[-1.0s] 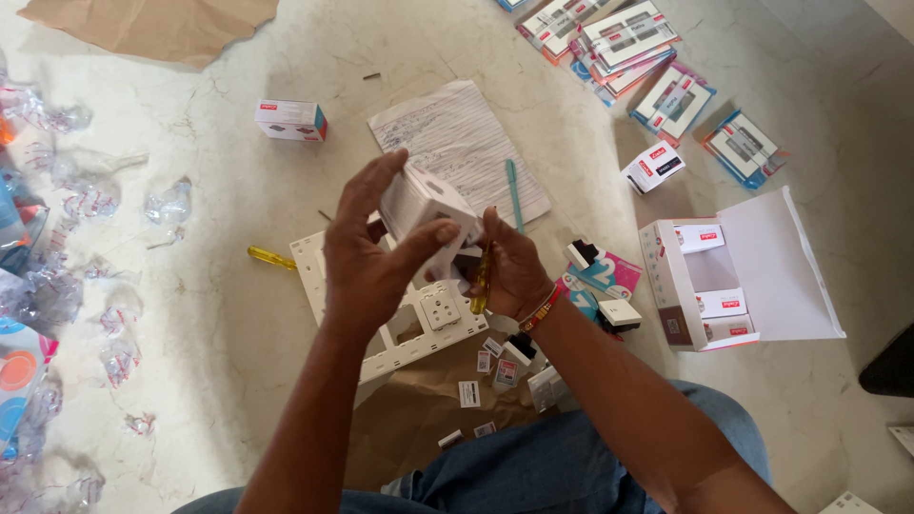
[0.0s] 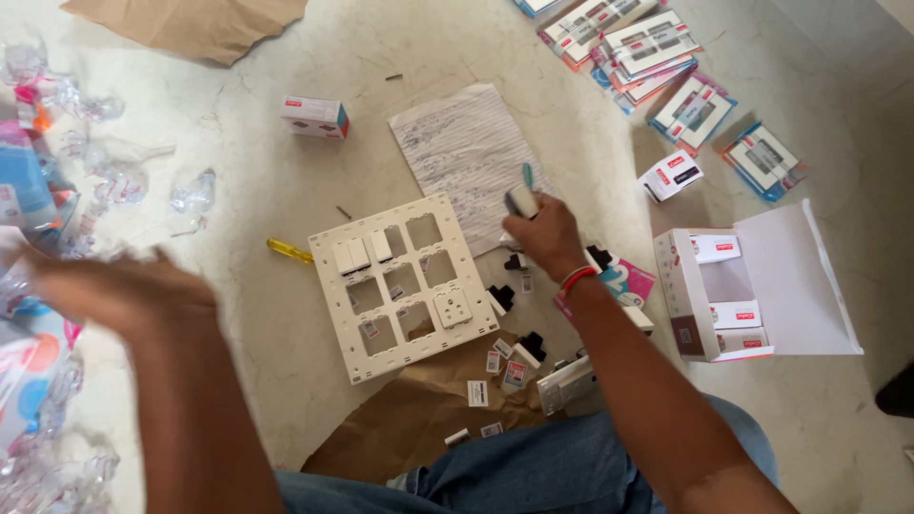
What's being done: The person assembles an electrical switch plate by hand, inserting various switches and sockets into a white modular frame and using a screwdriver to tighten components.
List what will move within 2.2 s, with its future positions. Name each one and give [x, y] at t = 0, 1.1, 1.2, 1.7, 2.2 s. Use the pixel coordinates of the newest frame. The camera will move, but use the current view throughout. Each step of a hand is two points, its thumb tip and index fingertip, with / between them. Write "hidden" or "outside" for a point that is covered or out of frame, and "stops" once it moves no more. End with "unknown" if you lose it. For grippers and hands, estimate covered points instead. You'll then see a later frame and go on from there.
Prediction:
dark switch module: [523, 201] [491, 222] [495, 235] [449, 222] [456, 237]
clear plastic wrapper: [523, 201] [487, 232] [490, 242] [483, 254] [483, 255]
left hand: [38, 231]/[52, 228] [490, 247]/[483, 217] [494, 254]/[490, 226] [452, 235]/[446, 210] [464, 255]/[469, 222]
right hand: [506, 222]/[512, 209] [505, 239]/[502, 218] [512, 242]/[503, 227] [506, 262]/[501, 219] [508, 261]/[492, 239]

